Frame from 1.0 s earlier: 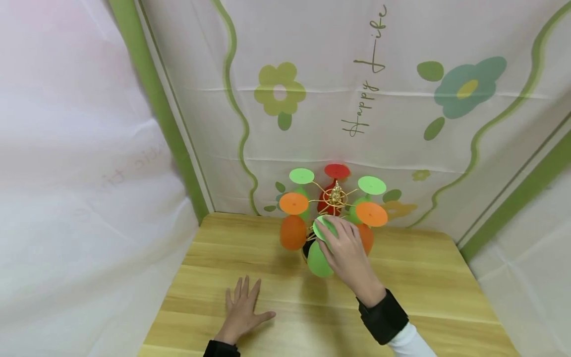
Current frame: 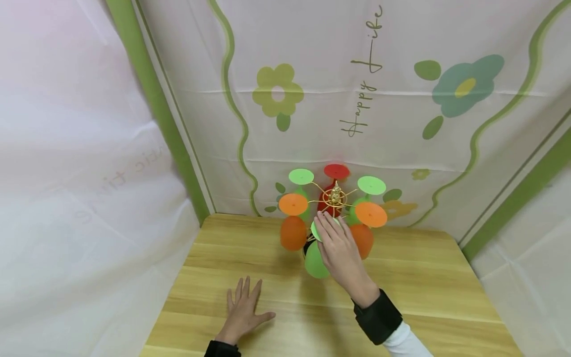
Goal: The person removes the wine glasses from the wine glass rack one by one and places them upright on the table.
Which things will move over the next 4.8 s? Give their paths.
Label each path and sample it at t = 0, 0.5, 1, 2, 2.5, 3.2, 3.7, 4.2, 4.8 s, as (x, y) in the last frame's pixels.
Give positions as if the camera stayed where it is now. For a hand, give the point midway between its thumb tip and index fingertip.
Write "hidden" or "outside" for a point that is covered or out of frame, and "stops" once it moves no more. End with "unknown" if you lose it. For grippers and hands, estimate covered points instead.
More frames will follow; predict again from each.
right hand: (317, 233) (314, 231) (320, 230) (323, 235) (314, 233) (316, 222) (318, 218) (316, 218) (313, 225)

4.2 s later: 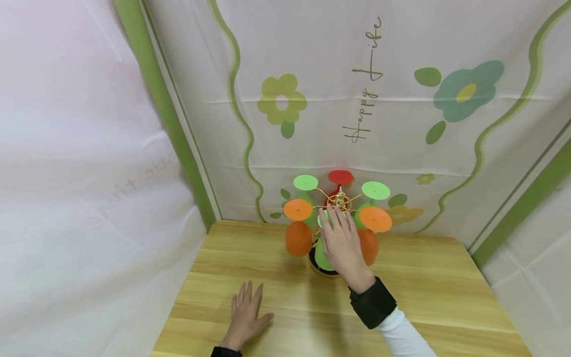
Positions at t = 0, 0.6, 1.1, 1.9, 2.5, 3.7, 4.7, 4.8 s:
green plastic wine glass: (325, 247) (323, 251) (321, 256) (326, 265) (331, 263) (314, 281) (298, 295) (298, 295)
right hand: (321, 222) (317, 229) (316, 237) (328, 242) (340, 243) (346, 267) (321, 297) (319, 301)

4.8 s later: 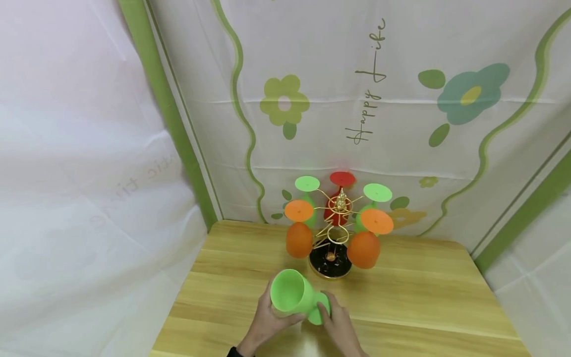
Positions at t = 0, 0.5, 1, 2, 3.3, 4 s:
green plastic wine glass: (298, 297) (299, 305) (282, 295) (241, 257) (233, 260) (233, 260)
left hand: (296, 297) (300, 304) (284, 293) (238, 256) (229, 256) (228, 260)
right hand: (319, 303) (312, 316) (324, 321) (335, 326) (340, 324) (389, 239)

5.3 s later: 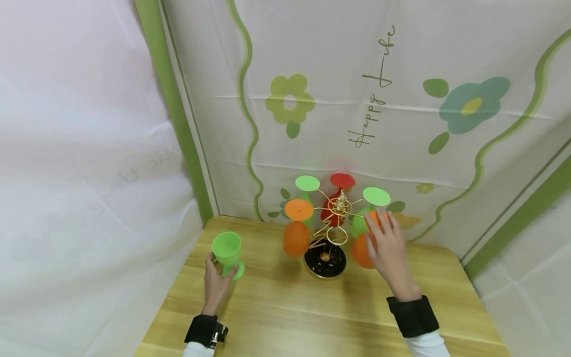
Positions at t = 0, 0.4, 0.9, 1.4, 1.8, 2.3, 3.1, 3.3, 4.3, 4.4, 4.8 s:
orange plastic wine glass: (368, 244) (369, 246) (362, 247) (354, 241) (354, 238) (357, 238) (356, 242) (353, 243) (355, 250) (355, 250) (361, 253)
right hand: (369, 227) (372, 230) (366, 231) (361, 224) (361, 221) (364, 218) (361, 219) (358, 221) (362, 232) (364, 233) (376, 234)

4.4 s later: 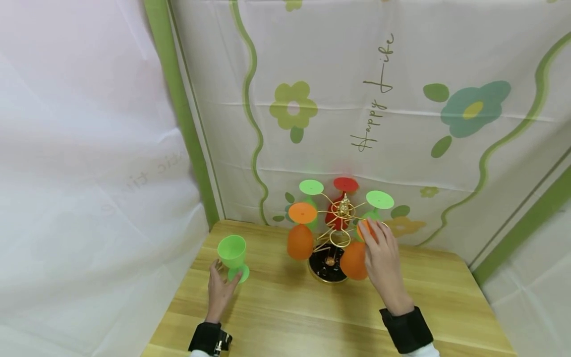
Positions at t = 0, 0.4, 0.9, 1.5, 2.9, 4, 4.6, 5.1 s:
orange plastic wine glass: (359, 253) (365, 256) (372, 278) (338, 298) (284, 298) (222, 282) stops
left hand: (226, 268) (226, 270) (234, 280) (281, 294) (284, 297) (220, 282) stops
right hand: (366, 235) (378, 237) (408, 266) (361, 301) (308, 321) (323, 330) (300, 293) (293, 214)

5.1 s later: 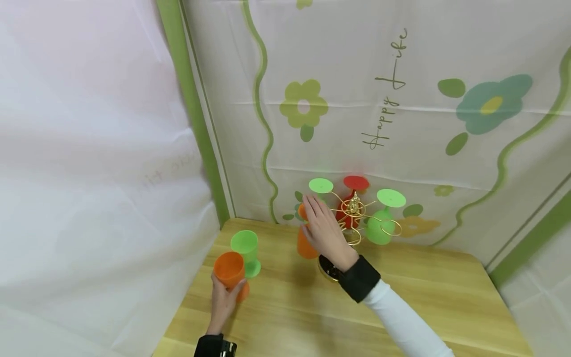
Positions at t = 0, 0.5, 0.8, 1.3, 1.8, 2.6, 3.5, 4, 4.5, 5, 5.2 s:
right hand: (303, 212) (304, 210) (303, 211) (305, 213) (300, 216) (302, 208) (308, 205) (311, 206) (316, 206) (314, 206) (312, 207)

